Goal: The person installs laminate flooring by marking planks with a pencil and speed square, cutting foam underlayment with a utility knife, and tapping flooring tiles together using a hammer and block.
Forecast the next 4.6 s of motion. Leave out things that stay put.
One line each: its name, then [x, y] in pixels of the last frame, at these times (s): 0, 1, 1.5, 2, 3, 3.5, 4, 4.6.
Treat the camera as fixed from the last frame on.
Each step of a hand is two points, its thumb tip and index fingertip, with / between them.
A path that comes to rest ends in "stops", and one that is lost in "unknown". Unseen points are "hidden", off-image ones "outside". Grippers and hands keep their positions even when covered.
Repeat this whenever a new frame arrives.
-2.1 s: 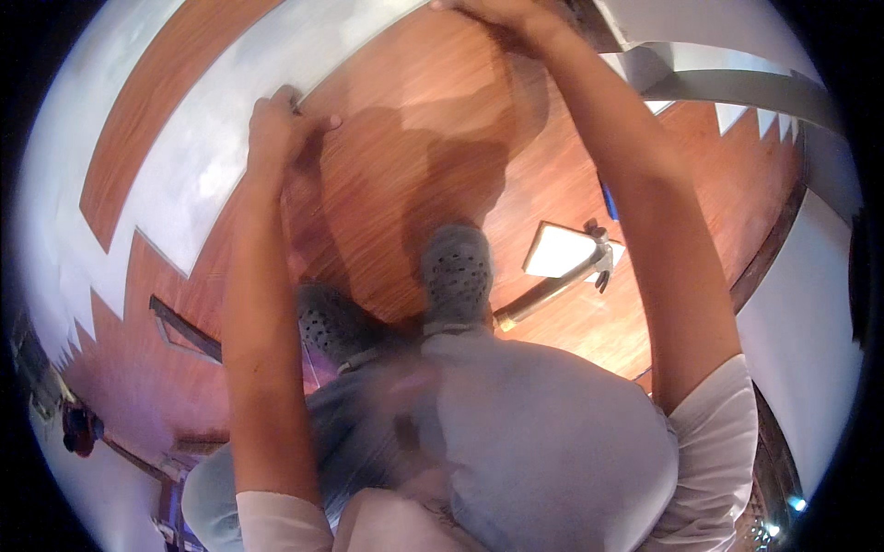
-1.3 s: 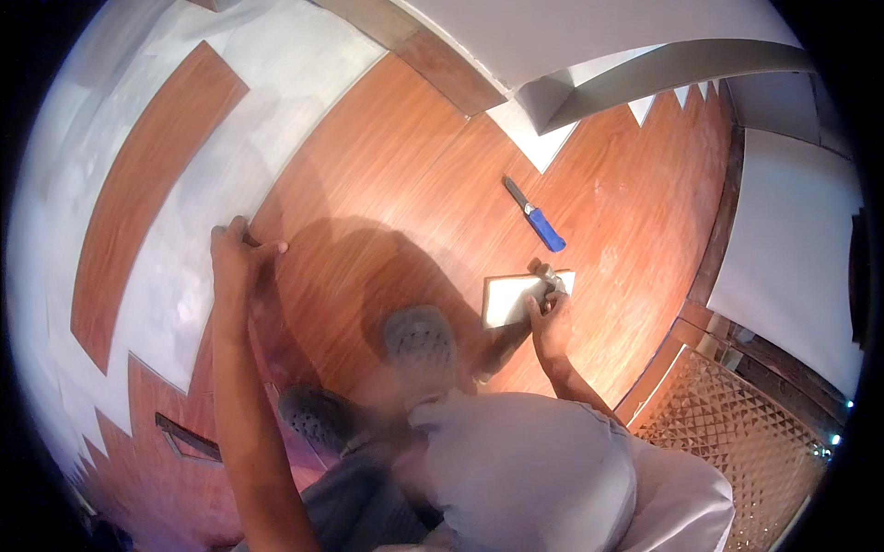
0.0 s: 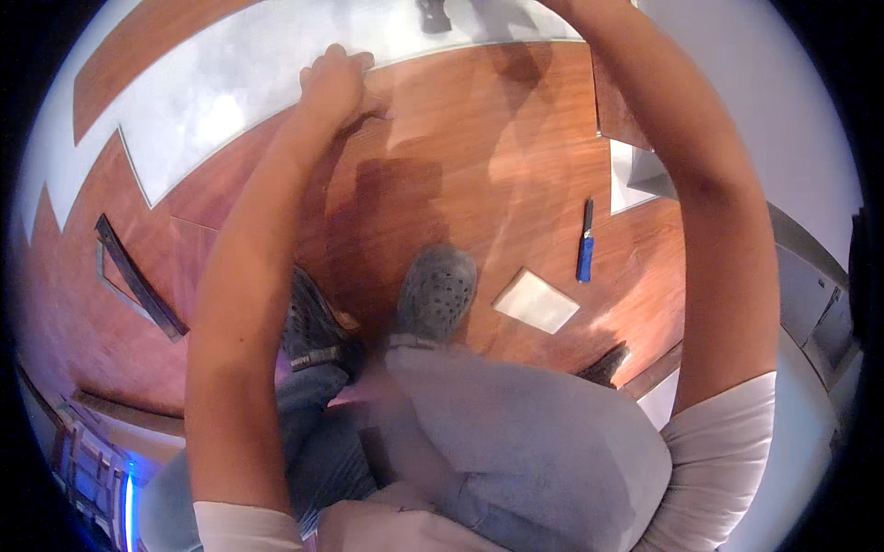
claw hammer with wooden handle: [439, 14] [480, 7] [548, 158] [542, 224] [554, 316] [535, 311] [536, 280] [528, 239]
white rectangular block: [536, 302] [536, 302] [536, 302] [536, 302] [533, 291] [527, 291] [534, 252] [537, 220]
metal try square: [135, 280] [135, 280] [135, 280] [135, 280] [135, 280] [135, 280] [113, 271] [112, 262]
left hand: [386, 112]/[365, 64] [379, 110]/[355, 76] [394, 106]/[379, 68] [412, 153]/[418, 98] [206, 293]/[179, 265] [190, 262]/[174, 268] [149, 274]/[152, 269] [125, 263]/[124, 268]
right hand: outside outside [521, 160]/[536, 143] [510, 211]/[526, 197] [528, 315]/[532, 304] [537, 300]/[545, 279] [521, 287]/[529, 271] [512, 245]/[527, 236]

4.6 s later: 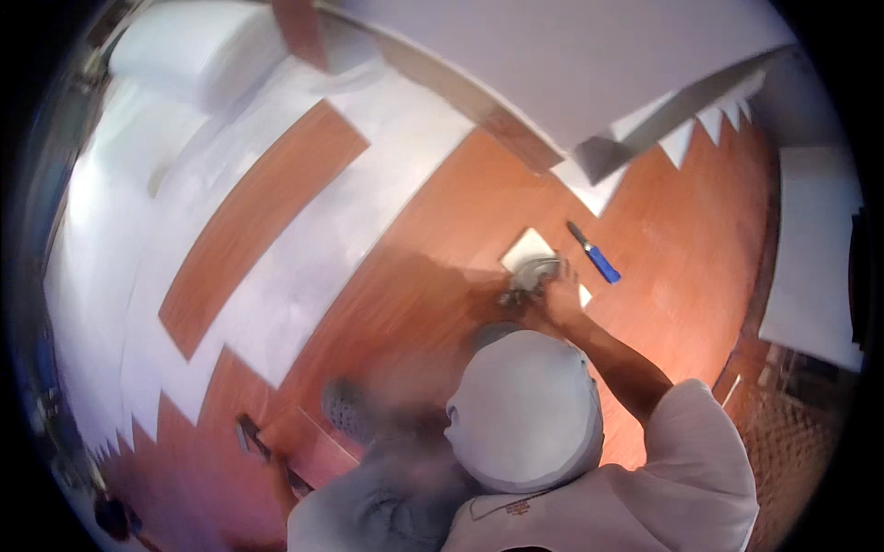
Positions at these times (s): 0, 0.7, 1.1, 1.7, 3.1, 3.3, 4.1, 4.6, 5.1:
white rectangular block: [539, 262] [537, 262] [514, 267] stops
shorter wood-grain laminate plank: [256, 214] [249, 233] [243, 234] [261, 226] [382, 197] [379, 199] [383, 199] [386, 200] [359, 208]
left hand: [268, 445]/[268, 450] [202, 344]/[195, 344] [191, 342]/[183, 347] [175, 347]/[183, 351] [253, 362]/[229, 353] [254, 362]/[228, 353] [258, 363]/[226, 358] [255, 364]/[223, 357] [231, 342]/[223, 329]
right hand: [537, 291]/[544, 277] [522, 285]/[543, 279] [471, 306]/[491, 300] [387, 264]/[405, 268] [402, 158]/[397, 150] [399, 159]/[392, 153] [402, 159]/[399, 151] [393, 166]/[391, 155] [395, 161]/[395, 145]

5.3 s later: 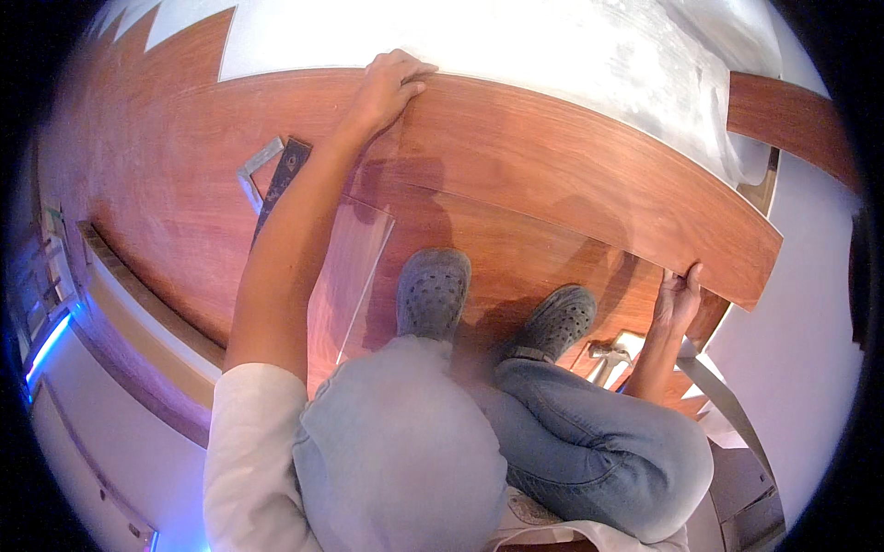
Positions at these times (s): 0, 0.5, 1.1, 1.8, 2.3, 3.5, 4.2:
shorter wood-grain laminate plank: [594, 166] [583, 166] [573, 167] [567, 169] [569, 167] [579, 160] [554, 152]
left hand: [420, 85]/[432, 66] [407, 87]/[394, 66] [407, 91]/[393, 67] [385, 104]/[368, 76] [388, 100]/[373, 71] [394, 110]/[394, 79] [374, 109]/[371, 80]
right hand: [699, 265]/[702, 249] [679, 248]/[679, 235] [669, 239]/[663, 228] [649, 224]/[639, 222] [641, 232]/[629, 243] [632, 167]/[643, 146] [569, 373]/[585, 375]

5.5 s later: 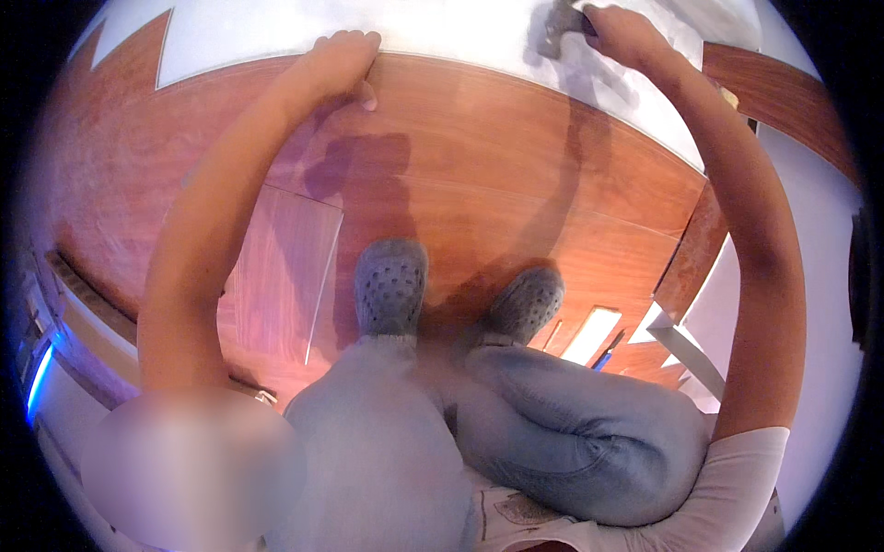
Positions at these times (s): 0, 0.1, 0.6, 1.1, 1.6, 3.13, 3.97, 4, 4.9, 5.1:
claw hammer with wooden handle: [601, 30] [575, 19] [537, 21] [506, 82] [406, 147] [455, 37] [512, 39] [534, 42] [677, 124] [677, 121]
shorter wood-grain laminate plank: [518, 127] [518, 126] [514, 124] [515, 134] [523, 128] [508, 122] [509, 131] [523, 133] [533, 146] [530, 141]
left hand: [362, 99]/[361, 56] [363, 99]/[362, 55] [364, 97]/[363, 56] [362, 98]/[360, 57] [362, 98]/[363, 53] [361, 107]/[363, 55] [361, 100]/[362, 56] [363, 98]/[365, 54] [323, 113]/[348, 60] [317, 113]/[340, 59]
right hand: [594, 34]/[597, 27] [575, 26]/[576, 24] [540, 31]/[538, 25] [488, 103]/[513, 89] [408, 160]/[425, 149] [501, 17]/[492, 17] [531, 43]/[516, 37] [535, 44]/[521, 37] [683, 127]/[679, 123] [684, 121]/[680, 116]

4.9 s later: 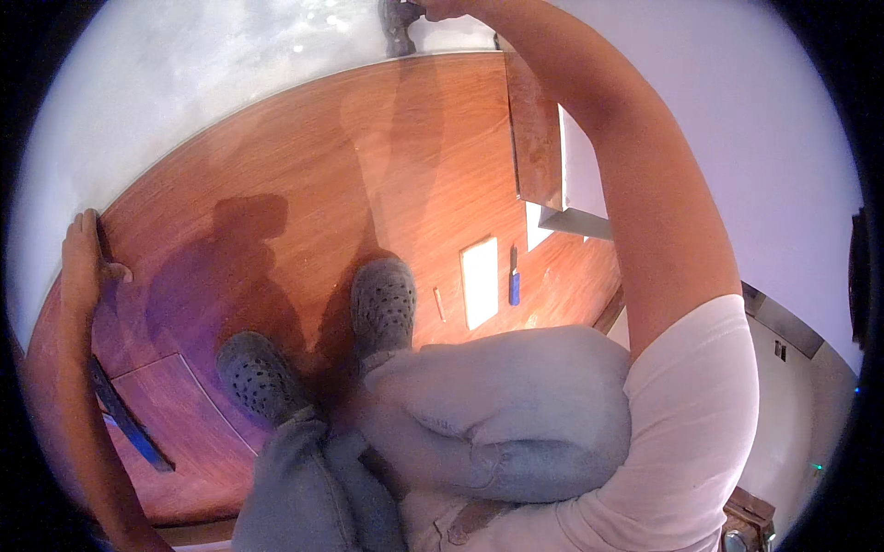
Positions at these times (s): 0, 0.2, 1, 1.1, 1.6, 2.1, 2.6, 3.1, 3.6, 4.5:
claw hammer with wooden handle: [412, 14] [410, 12] [431, 31] [427, 32] [432, 44] [441, 108] [436, 207] [443, 224] stops
shorter wood-grain laminate plank: [297, 145] [292, 141] [300, 144] [296, 144] [326, 130] stops
small orange pencil: [439, 304] [439, 304] [439, 304] [439, 304] [439, 304] [439, 304] [439, 304] [439, 304] [439, 304] [430, 274]
left hand: [109, 276]/[93, 219] [105, 281]/[87, 225] [109, 248]/[95, 224] [97, 254]/[87, 232] [277, 118]/[272, 75] [335, 109]/[317, 69] [339, 110]/[322, 72] [346, 100]/[330, 73] [355, 110]/[350, 73] [284, 293]/[299, 257]
right hand: [436, 12]/[431, 11] [434, 6]/[429, 3] [418, 47]/[424, 42] [419, 54]/[421, 49] [436, 62]/[428, 59] [428, 122]/[433, 108] [427, 226]/[439, 216] [428, 64]/[432, 58] [426, 82]/[439, 61] [420, 290]/[426, 281]

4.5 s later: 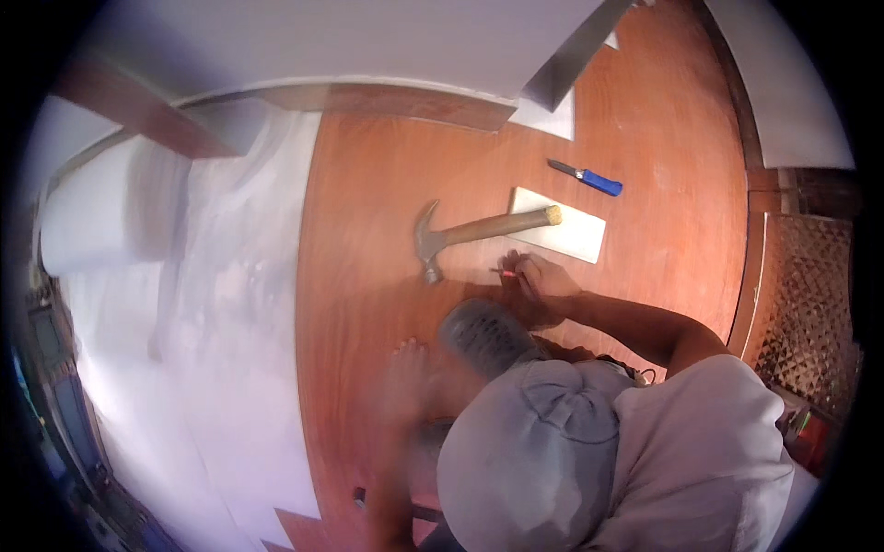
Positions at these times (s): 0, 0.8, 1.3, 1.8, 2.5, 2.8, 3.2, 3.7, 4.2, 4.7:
claw hammer with wooden handle: [477, 230] [455, 254] [474, 275] [492, 280] [388, 346] hidden hidden hidden hidden hidden
long wood-grain laminate plank: [145, 110] [145, 110] [145, 110] [145, 110] [145, 110] [145, 110] hidden hidden hidden outside
small orange pencil: [507, 273] [480, 229] [493, 236] [506, 242] hidden hidden hidden hidden hidden hidden
left hand: [431, 375]/[420, 346] [388, 481]/[362, 471] [355, 427]/[334, 435] [350, 435]/[325, 442] [357, 429]/[323, 429] [316, 422]/[292, 415] [273, 442]/[267, 437] [267, 499]/[269, 489] [165, 479]/[159, 457] [175, 540]/[157, 520]
right hand: [523, 282]/[521, 271] [481, 236]/[461, 211] [502, 249]/[493, 220] [503, 249]/[504, 229] [499, 228]/[511, 226] [382, 152]/[392, 151] unknown

